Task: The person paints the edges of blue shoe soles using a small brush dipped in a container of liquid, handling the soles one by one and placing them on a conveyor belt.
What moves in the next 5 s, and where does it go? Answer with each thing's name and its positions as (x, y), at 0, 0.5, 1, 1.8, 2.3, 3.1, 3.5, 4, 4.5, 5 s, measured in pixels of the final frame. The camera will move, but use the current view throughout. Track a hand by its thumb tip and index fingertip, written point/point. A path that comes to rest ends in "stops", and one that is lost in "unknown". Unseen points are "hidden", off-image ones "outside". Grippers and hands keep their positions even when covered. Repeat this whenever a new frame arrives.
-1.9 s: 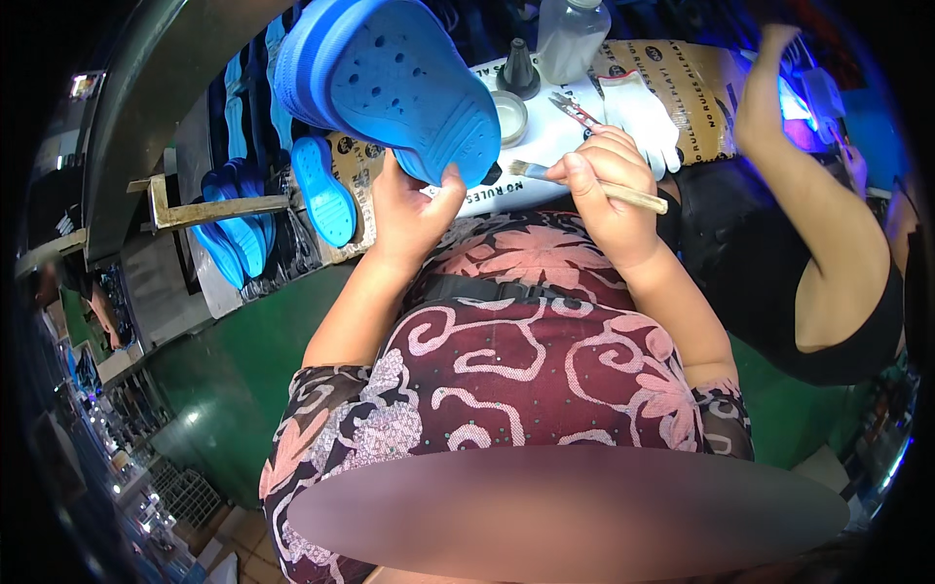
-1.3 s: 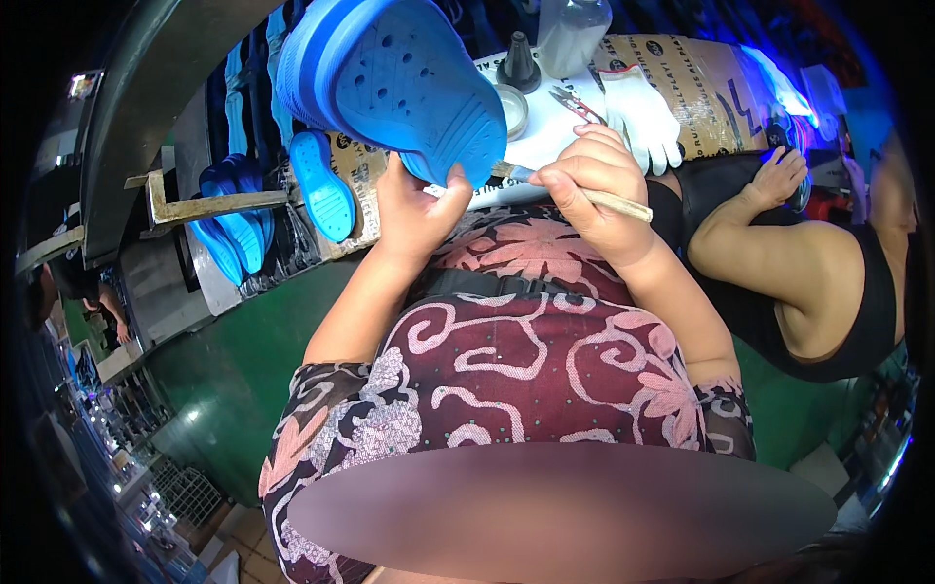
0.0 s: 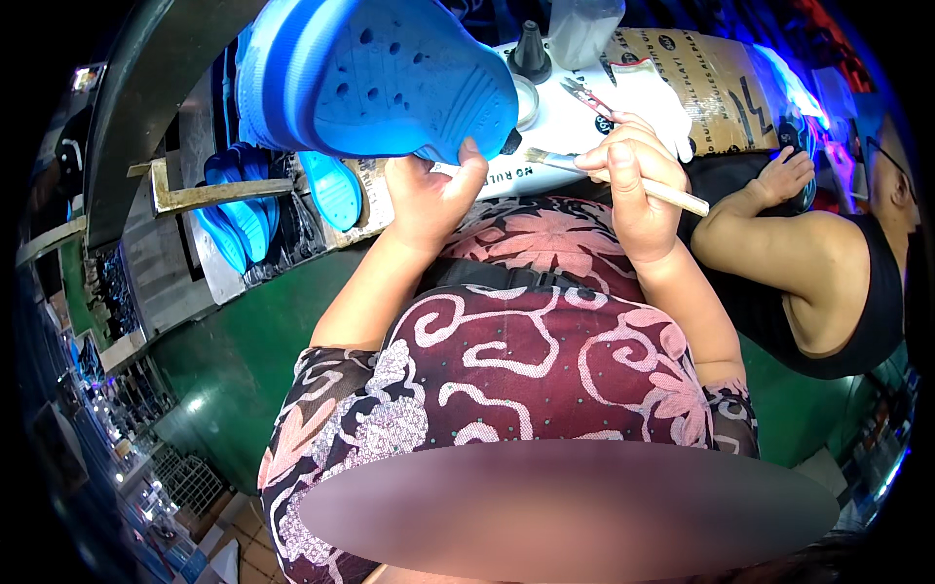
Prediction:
small wooden-handled brush: (617, 177) (670, 167) (695, 196) (644, 147) (547, 96) (556, 93) (572, 125) (558, 149) (563, 150) (562, 161)
blue shoe sole: (392, 80) (497, 40) hidden hidden hidden hidden hidden hidden hidden hidden
blue shoe sole: (332, 187) hidden hidden (333, 173) (383, 194) (363, 138) (373, 70) (388, 72) (378, 79) (377, 88)
left hand: (471, 144)/(452, 115) (453, 164)/(487, 70) unknown
right hand: (618, 147)/(594, 167) (675, 138)/(650, 153) (701, 168)/(672, 178) (645, 122)/(623, 132) (530, 89)/(533, 91) (534, 81)/(536, 90) (566, 93)/(549, 117) (531, 121)/(529, 138) (529, 127)/(535, 145) (528, 142)/(537, 153)

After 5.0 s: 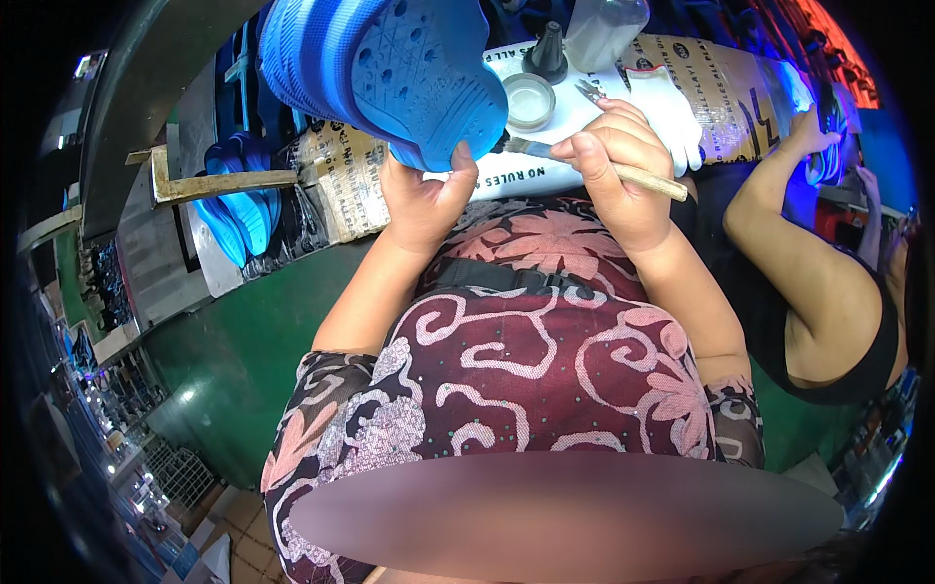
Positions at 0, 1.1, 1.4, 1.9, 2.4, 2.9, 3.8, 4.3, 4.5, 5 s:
small wooden-handled brush: (596, 165) (643, 160) (669, 162) (696, 192) (637, 151) (635, 147) (592, 125) (295, 181) (292, 181) (285, 197)
blue shoe sole: (406, 76) (314, 54) (583, 80) hidden hidden hidden hidden hidden hidden hidden
blue shoe sole: hidden hidden hidden hidden hidden hidden (178, 158) (178, 158) (178, 158) (271, 179)
blue shoe sole: hidden hidden hidden hidden hidden hidden (165, 178) (165, 178) (165, 178) (239, 209)
blue shoe sole: (245, 209) (245, 209) (245, 209) (245, 209) (245, 209) (245, 209) (245, 209) (245, 209) (245, 209) (258, 247)
stack of blue shoe soles: (222, 223) (222, 223) (222, 223) (222, 223) (222, 223) (222, 223) (222, 223) (222, 223) (222, 223) (257, 231)
left hand: (464, 149)/(437, 117) (421, 131)/(383, 88) (524, 194)/(548, 117) unknown
right hand: (564, 143)/(569, 155) (632, 124)/(613, 147) (671, 135)/(649, 150) (703, 167)/(679, 177) (637, 126)/(616, 141) (640, 121)/(623, 141) (599, 92)/(581, 124) (289, 194)/(278, 186) (285, 203)/(282, 189) (265, 217)/(294, 183)

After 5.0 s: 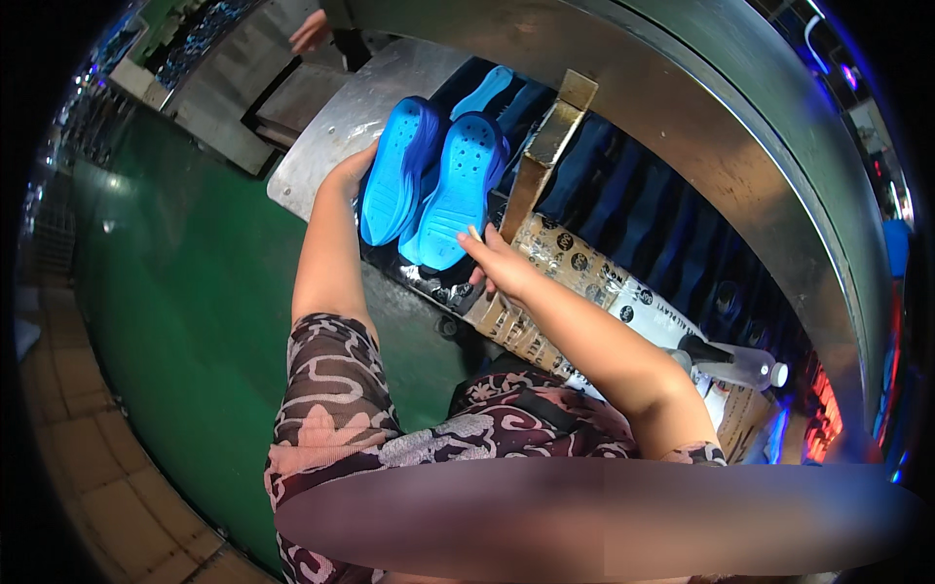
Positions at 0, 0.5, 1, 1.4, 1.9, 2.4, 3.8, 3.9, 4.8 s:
small wooden-handled brush: (476, 238) (473, 273) (529, 321) (548, 347) (579, 358) (599, 346) (705, 422) (705, 419) (705, 405)
blue shoe sole: (457, 193) (438, 248) (498, 306) (518, 323) (562, 323) (600, 305) (550, 282) (555, 287) (588, 327)
blue shoe sole: (397, 171) (393, 265) (459, 351) (490, 365) (549, 366) (568, 272) (678, 359) stops
blue shoe sole: (413, 245) (433, 250) (454, 256) (504, 289) (565, 280) (616, 286) (665, 381) stops
stack of blue shoe soles: (409, 219) (405, 266) (463, 345) (481, 347) (491, 317) (527, 319) (567, 304) stops
left hand: (378, 134)/(394, 150) (361, 241)/(382, 237) (404, 336)/(423, 323) (425, 339)/(440, 328) (492, 375)/(479, 338) (509, 261)/(507, 251) (575, 316)/(583, 283) (587, 333)/(592, 297) (599, 402)/(602, 359)
right hand: (458, 238)/(481, 228) (456, 281)/(480, 255) (519, 340)/(520, 298) (546, 373)/(530, 322) (570, 373)/(576, 335) (590, 350)/(608, 320) (726, 422)/(707, 414) (721, 419)/(707, 412) (725, 400)/(702, 395)

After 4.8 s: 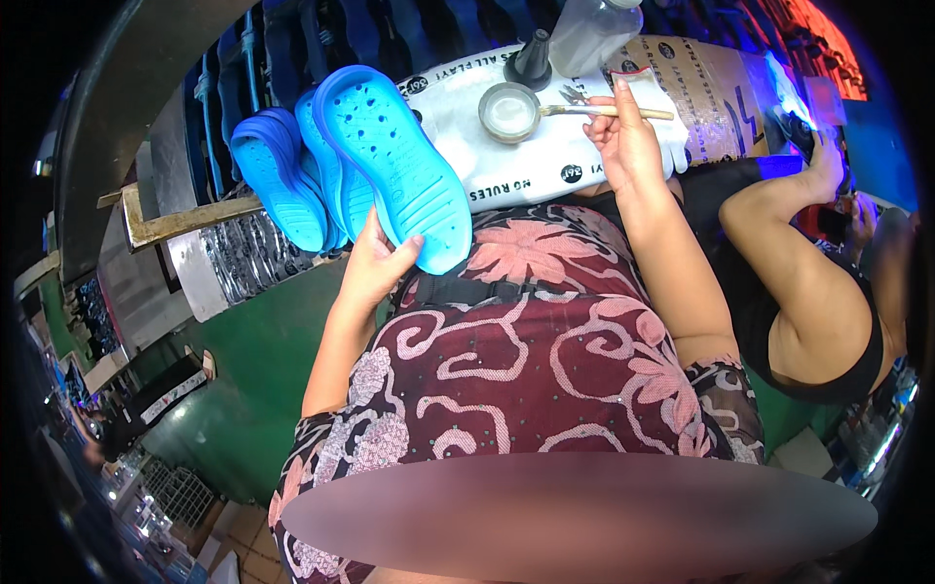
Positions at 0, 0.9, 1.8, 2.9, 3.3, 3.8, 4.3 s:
small wooden-handled brush: (603, 109) (550, 104) (587, 101) (564, 178) (567, 186) (567, 194) (653, 162)
blue shoe sole: (394, 168) (375, 135) (366, 110) (396, 98) (392, 106) (390, 125) (298, 65)
left hand: (422, 236)/(402, 191) (419, 201)/(386, 162) (422, 171)/(385, 140) (451, 163)/(411, 126) (452, 170)/(417, 134) (466, 172)/(456, 141) (410, 158)/(352, 89)
right hand: (622, 83)/(590, 101) (529, 96)/(532, 101) (584, 77)/(566, 91) (541, 159)/(539, 163) (543, 171)/(541, 170) (540, 180)/(549, 182) (632, 145)/(612, 155)

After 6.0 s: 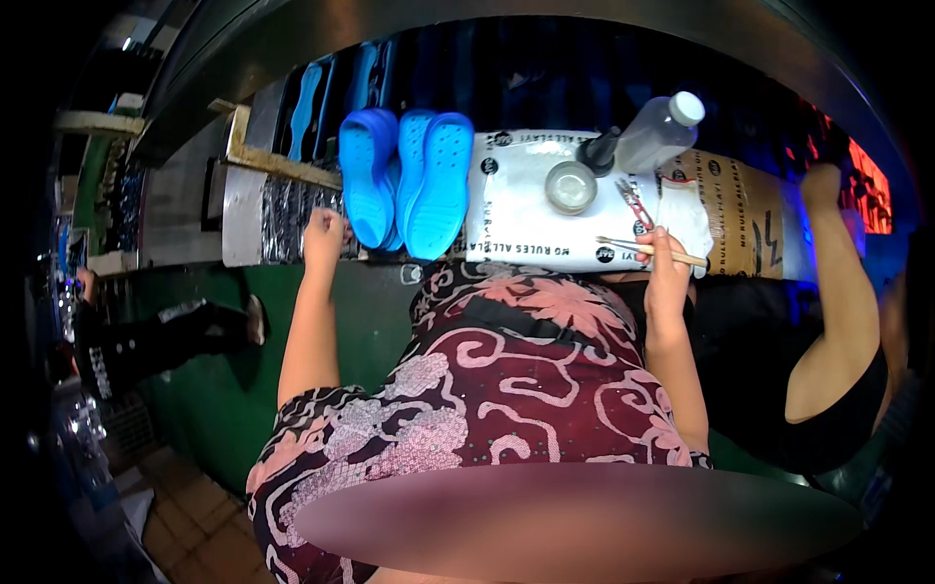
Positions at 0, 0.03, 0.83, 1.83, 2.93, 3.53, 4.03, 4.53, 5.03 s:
small wooden-handled brush: (652, 250) (650, 250) (652, 241) (618, 263) (649, 284) (675, 278) (683, 297) (661, 277) (627, 246)
blue shoe sole: (368, 178) (368, 178) (424, 153) (523, 155) (563, 201) (521, 83) hidden hidden hidden
left hand: (340, 217)/(339, 215) (342, 217)/(341, 216) (457, 219)/(447, 190) (526, 230)/(524, 198) (545, 232)/(556, 205) (516, 190)/(504, 130) unknown
right hand: (661, 228)/(642, 239) (660, 228)/(641, 238) (659, 220)/(635, 229) (602, 245)/(604, 250) (610, 253)/(606, 260) (674, 258)/(656, 265) (684, 276)/(675, 291) (666, 258)/(648, 266) (626, 228)/(609, 237)

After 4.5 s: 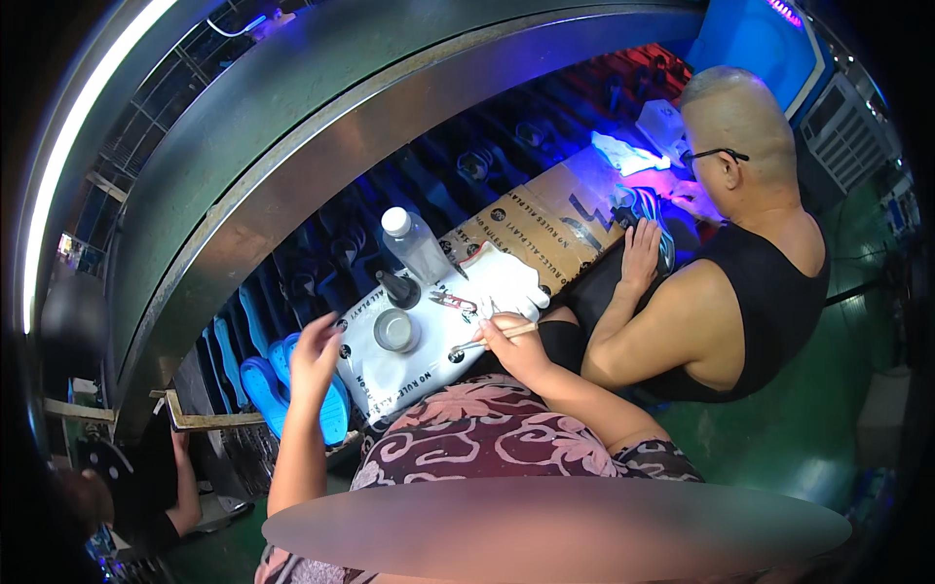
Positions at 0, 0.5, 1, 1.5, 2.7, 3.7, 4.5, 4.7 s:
small wooden-handled brush: (494, 337) (458, 338) (477, 335) (439, 346) (431, 369) (449, 360) (527, 329) (535, 331)
blue shoe sole: (324, 391) (324, 391) (295, 388) (305, 347) (326, 340) (323, 349) (552, 23) hidden
left hand: (339, 338)/(334, 317) (306, 404)/(297, 395) (312, 403)/(314, 398) (353, 373)/(327, 353) (370, 372)/(343, 352) (368, 370)/(351, 351) (462, 24)/(484, 36) (436, 21)/(476, 27)
right hand: (483, 324)/(480, 338) (445, 327)/(443, 341) (467, 317)/(464, 335) (421, 333)/(424, 348) (415, 365)/(422, 367) (432, 354)/(438, 359) (511, 315)/(506, 328) (521, 316)/(517, 329)

